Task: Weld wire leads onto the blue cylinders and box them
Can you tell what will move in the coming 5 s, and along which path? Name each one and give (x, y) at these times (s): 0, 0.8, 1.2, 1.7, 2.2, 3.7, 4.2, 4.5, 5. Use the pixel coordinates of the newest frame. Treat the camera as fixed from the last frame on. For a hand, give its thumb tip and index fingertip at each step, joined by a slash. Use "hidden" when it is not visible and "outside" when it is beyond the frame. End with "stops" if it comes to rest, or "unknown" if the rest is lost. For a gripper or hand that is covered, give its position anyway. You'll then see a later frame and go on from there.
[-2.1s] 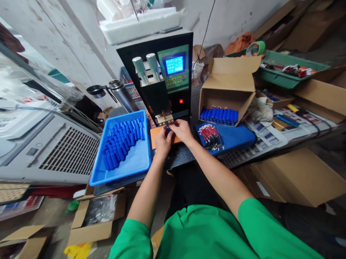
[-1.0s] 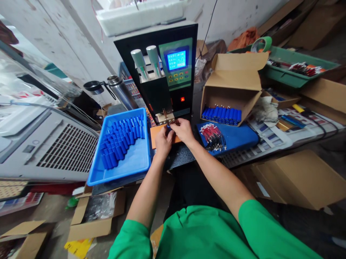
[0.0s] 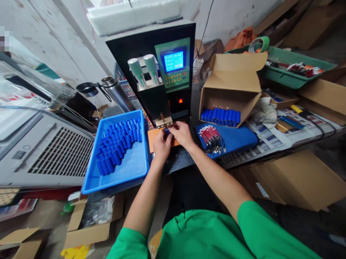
blue cylindrical battery cell: (167, 133) (176, 131) (205, 112) (206, 112) hidden hidden hidden hidden hidden
red and black wire lead: hidden hidden hidden hidden hidden hidden (224, 122) (239, 111) (196, 145)
left hand: (171, 133)/(170, 132) (174, 135)/(172, 130) (175, 134)/(172, 132) (174, 133)/(172, 131) (175, 133)/(172, 131) (174, 132)/(171, 130) (174, 132)/(171, 130) (174, 132)/(172, 130) (189, 149)/(191, 148)
right hand: (167, 125)/(170, 129) (173, 131)/(172, 132) (206, 114)/(205, 107) (209, 113)/(208, 113) (213, 112)/(212, 110) (216, 126)/(217, 131) (223, 118)/(224, 122) (242, 108)/(240, 110) (204, 132)/(204, 135)

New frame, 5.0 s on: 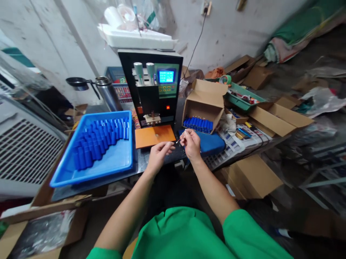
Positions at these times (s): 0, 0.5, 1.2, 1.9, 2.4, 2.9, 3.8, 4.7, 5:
blue cylindrical battery cell: hidden hidden hidden hidden (145, 139) (154, 132) stops
red and black wire lead: (178, 141) (161, 150) (166, 167) (170, 170) (173, 159) (167, 132) (157, 128) stops
left hand: (172, 143)/(174, 145) (164, 151)/(162, 155) (100, 167)/(94, 158) (90, 164)/(83, 156) (151, 140)/(148, 137) (158, 133)/(157, 132) (157, 133)/(156, 129) stops
right hand: (184, 130)/(184, 134) (162, 149)/(164, 149) (166, 165)/(167, 167) (170, 167)/(171, 171) (174, 156)/(174, 159) (169, 130)/(168, 133) (156, 127)/(157, 130) (156, 127)/(157, 130) (158, 129)/(159, 131)

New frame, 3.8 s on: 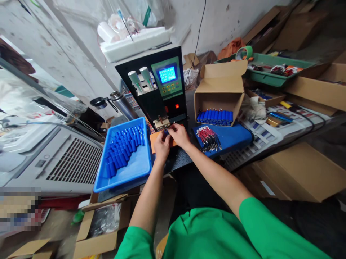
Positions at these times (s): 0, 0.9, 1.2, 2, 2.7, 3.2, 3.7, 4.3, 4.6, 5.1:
red and black wire lead: (169, 129) (168, 129) (169, 129) (175, 132) (172, 137) (176, 133) stops
left hand: (169, 134)/(168, 130) (169, 134)/(169, 130) (169, 134)/(168, 130) (165, 140)/(165, 139) (171, 137)/(170, 141) (173, 143)/(173, 134) (169, 138)/(168, 132) (172, 139)/(170, 132) (165, 137)/(165, 134) (170, 134)/(169, 134)
right hand: (168, 128)/(169, 131) (168, 128)/(169, 130) (170, 130)/(171, 132) (173, 131)/(176, 135) (171, 137)/(172, 137) (176, 130)/(178, 133) stops

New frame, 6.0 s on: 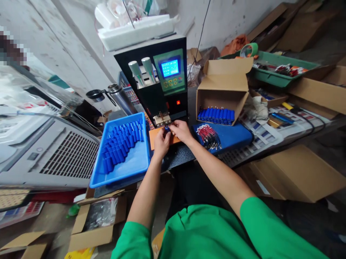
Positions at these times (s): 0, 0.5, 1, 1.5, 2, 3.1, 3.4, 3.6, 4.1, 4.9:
blue cylindrical battery cell: (167, 129) (166, 130) (166, 130) (165, 130) (167, 131) (175, 128) (206, 117) (210, 106) (203, 110) hidden
right hand: (168, 125)/(170, 128) (165, 125)/(168, 127) (166, 126)/(169, 128) (166, 126)/(169, 128) (168, 128)/(170, 130) (173, 129)/(172, 127) (204, 110)/(204, 109) (208, 105)/(209, 101) (200, 114)/(201, 112) (201, 112)/(200, 110)

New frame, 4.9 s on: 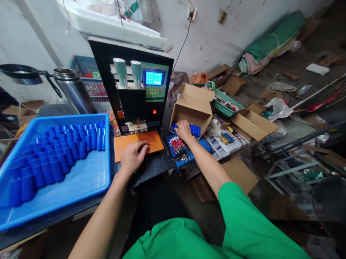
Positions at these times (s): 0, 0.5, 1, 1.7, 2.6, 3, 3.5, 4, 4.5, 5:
blue cylindrical battery cell: hidden hidden hidden hidden hidden hidden hidden (22, 193) (137, 143) (140, 142)
red and black wire lead: hidden hidden (178, 135) (190, 123) (161, 145) (145, 156) (147, 153) (149, 151) (154, 143) (152, 144)
left hand: (147, 145)/(147, 143) (147, 144)/(147, 143) (147, 144)/(147, 142) (148, 144)/(147, 142) (150, 151)/(149, 152) (146, 155)/(143, 162) (50, 191)/(41, 183) (36, 189)/(26, 188) (142, 144)/(139, 140) (145, 143)/(142, 141)
right hand: (175, 127)/(174, 126) (182, 132)/(180, 134) (179, 136)/(177, 139) (188, 119)/(188, 121) (160, 140)/(159, 141) (146, 156)/(147, 157) (147, 153)/(149, 155) (149, 148)/(151, 151) (155, 139)/(155, 142) (153, 141)/(153, 144)

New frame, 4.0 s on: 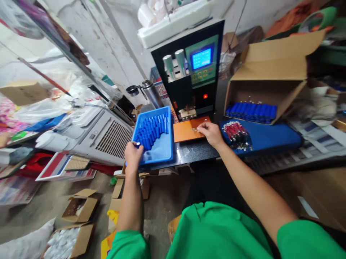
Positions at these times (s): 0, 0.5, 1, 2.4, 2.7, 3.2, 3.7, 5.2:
blue cylindrical battery cell: (137, 146) (187, 122) (190, 121) stops
red and black wire lead: (197, 129) (202, 122) (200, 123) (193, 117) (193, 117) (193, 117) (193, 117) (199, 119)
left hand: (141, 145)/(138, 144) (191, 123)/(189, 119) (194, 123)/(192, 120) (193, 122)/(192, 120) (194, 122)/(192, 119) (194, 122)/(191, 118) (194, 122)/(192, 120) (191, 123)/(189, 120)
right hand: (197, 127)/(199, 130) (202, 119)/(204, 122) (200, 120)/(201, 123) (191, 115)/(193, 119) (192, 116)/(193, 119) (192, 116)/(193, 119) (192, 116)/(193, 119) (197, 117)/(201, 123)

